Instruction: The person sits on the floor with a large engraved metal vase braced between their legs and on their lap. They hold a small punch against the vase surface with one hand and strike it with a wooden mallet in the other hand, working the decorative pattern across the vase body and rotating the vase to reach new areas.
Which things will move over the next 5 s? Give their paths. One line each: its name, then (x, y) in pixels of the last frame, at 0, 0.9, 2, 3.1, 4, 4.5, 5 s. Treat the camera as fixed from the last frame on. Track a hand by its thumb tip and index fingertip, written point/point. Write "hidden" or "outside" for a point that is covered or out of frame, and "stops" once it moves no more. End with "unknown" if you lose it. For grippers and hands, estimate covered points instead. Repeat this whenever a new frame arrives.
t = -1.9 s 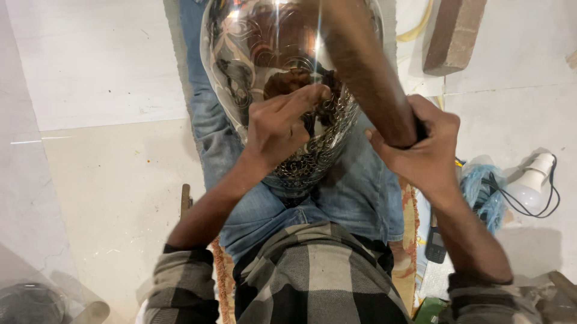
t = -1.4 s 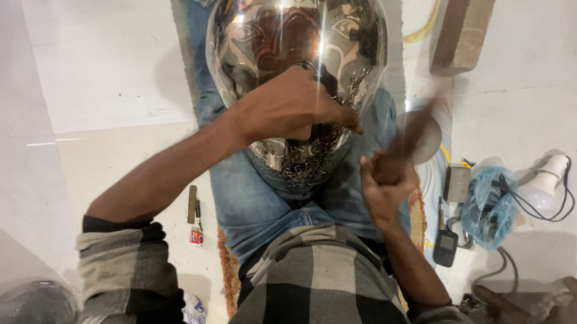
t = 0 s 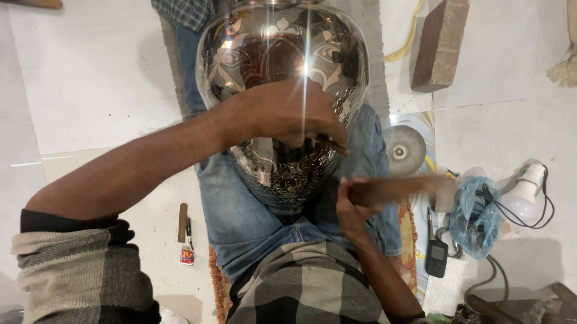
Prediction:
wooden mallet stick: (401, 190) (378, 127) (292, 94) (422, 189) (375, 151) (440, 132) (327, 95)
small metal punch: (337, 147) (339, 129) (295, 126) (336, 149) (342, 139) (339, 127) (315, 127)
left hand: (313, 131)/(341, 141) (293, 125)/(342, 124) (287, 132)/(286, 104) (317, 136)/(345, 143) (306, 124)/(344, 132) (294, 118)/(342, 120) (286, 127)/(303, 110)
right hand: (348, 172)/(355, 174) (366, 167)/(381, 166) (395, 131)/(401, 122) (357, 175)/(363, 175) (352, 178)/(361, 171) (373, 168)/(382, 165) (397, 152)/(401, 124)

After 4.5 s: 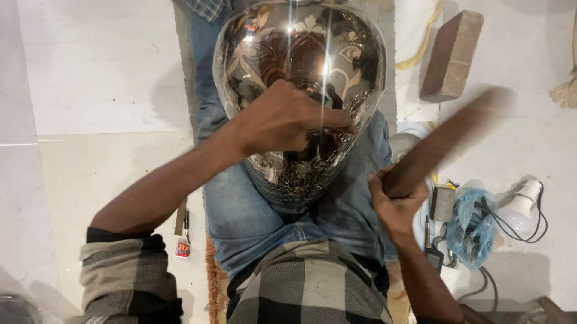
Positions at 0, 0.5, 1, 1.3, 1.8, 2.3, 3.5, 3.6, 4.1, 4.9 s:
wooden mallet stick: (445, 142) (339, 98) (294, 99) (329, 109) (424, 151) (376, 158) (383, 105) (420, 96) (298, 97) (433, 135)
small metal punch: (348, 130) (324, 128) (300, 127) (319, 129) (352, 133) (350, 116) (345, 114) (341, 113) (304, 123) (349, 120)
left hand: (304, 118)/(351, 123) (296, 126)/(314, 110) (290, 127)/(298, 107) (299, 130)/(317, 115) (308, 125)/(356, 127) (311, 120)/(355, 114) (308, 120)/(345, 110) (305, 122)/(340, 105) (296, 127)/(301, 106) (307, 128)/(348, 117)
right hand: (376, 173)/(386, 171) (405, 159)/(411, 132) (399, 124)/(406, 112) (402, 152)/(403, 127) (384, 170)/(397, 167) (351, 192)/(360, 183) (397, 158)/(407, 152) (393, 148)/(404, 144) (394, 124)/(400, 103) (400, 159)/(412, 157)

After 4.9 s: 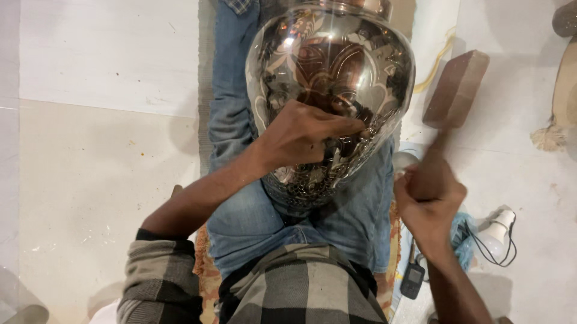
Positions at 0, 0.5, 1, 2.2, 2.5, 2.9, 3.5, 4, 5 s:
wooden mallet stick: (435, 157) (389, 172) (429, 180) (399, 83) (336, 106) (310, 108) (360, 121) (421, 148) (415, 138)
small metal punch: (363, 132) (369, 144) (371, 139) (351, 120) (322, 129) (318, 134) (342, 138) (362, 142) (366, 128)
left hand: (320, 134)/(364, 130) (329, 130)/(370, 138) (330, 125)/(372, 131) (316, 133)/(339, 115) (311, 126)/(325, 112) (309, 134)/(313, 108) (318, 137)/(340, 120) (321, 135)/(364, 137) (326, 124)/(366, 120)
right hand: (402, 176)/(414, 176) (358, 202)/(366, 197) (372, 198)/(381, 195) (412, 138)/(426, 126) (427, 151)/(436, 130) (403, 136)/(408, 119) (419, 170)/(424, 147) (393, 176)/(411, 177) (376, 183)/(389, 175)

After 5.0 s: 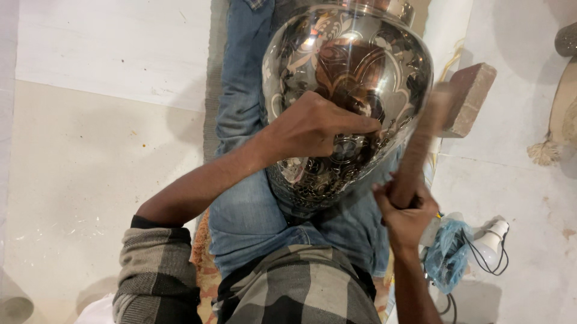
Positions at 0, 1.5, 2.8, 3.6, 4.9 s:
wooden mallet stick: (420, 146) (350, 115) (339, 116) (398, 166) (451, 132)
small metal punch: (376, 132) (325, 133) (325, 139) (362, 148) (353, 130)
left hand: (335, 126)/(377, 125) (319, 130)/(330, 115) (316, 134)/(328, 128) (320, 144)/(362, 141) (315, 132)/(352, 118)
right hand: (379, 188)/(392, 180) (433, 165)/(440, 147) (418, 164)/(420, 135) (390, 204)/(402, 192) (396, 175)/(408, 164)

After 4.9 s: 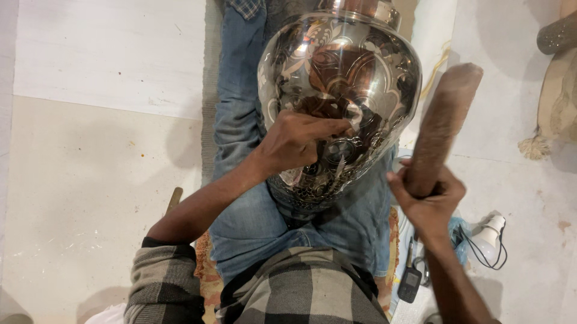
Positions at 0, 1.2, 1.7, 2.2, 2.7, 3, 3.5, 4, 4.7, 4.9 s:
wooden mallet stick: (443, 131) (302, 127) (283, 129) (329, 114) (339, 137) (387, 158) (366, 193) (371, 129) (331, 124) (325, 126)
small metal punch: (347, 131) (311, 151) (316, 148) (321, 145) (338, 151) (349, 154) (348, 139) (330, 132) (316, 144) (313, 148)
left hand: (311, 135)/(346, 120) (302, 148)/(307, 134) (301, 148)/(308, 143) (308, 143)/(320, 135) (311, 148)/(336, 139) (313, 158)/(348, 149) (328, 133)/(349, 137) (305, 137)/(331, 119) (309, 132)/(321, 126) (305, 138)/(314, 127)
right hand: (391, 174)/(403, 163) (396, 147)/(402, 123) (378, 139)/(375, 120) (394, 165)/(400, 135) (398, 181)/(406, 162) (385, 188)/(398, 174) (344, 215)/(355, 209) (374, 169)/(387, 155) (407, 154)/(411, 134) (407, 151)/(409, 131)

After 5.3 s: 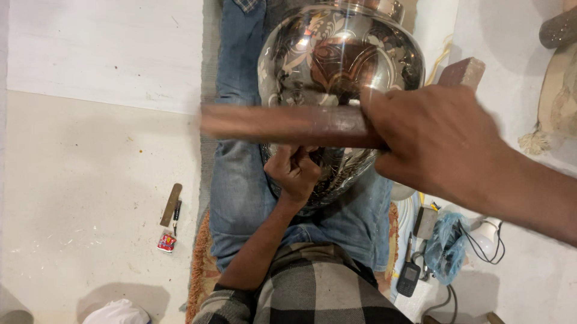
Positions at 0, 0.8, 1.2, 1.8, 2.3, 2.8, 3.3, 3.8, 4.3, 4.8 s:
wooden mallet stick: (296, 125) (262, 127) (272, 140) (366, 131) (383, 176) (390, 181) (374, 81) (300, 106) (284, 116) (290, 133)
small metal punch: hidden hidden hidden (338, 145) (357, 165) (310, 135) (321, 132) (317, 142) (313, 145) (291, 152)
left hand: (298, 150)/(304, 137) (301, 149)/(303, 142) (307, 152)/(310, 145) (311, 148)/(331, 140) (323, 158)/(359, 159) (311, 140)/(313, 126) (303, 135)/(322, 122) (306, 146)/(316, 134) (305, 147)/(311, 131) (300, 140)/(293, 131)
right hand: (391, 144)/(397, 125) (365, 151)/(370, 126) (373, 148)/(371, 137) (390, 182)/(397, 161) (372, 197)/(381, 194) (348, 208)/(358, 205) (381, 156)/(396, 139) (385, 150)/(394, 126) (376, 139)/(377, 122) (371, 154)/(365, 135)

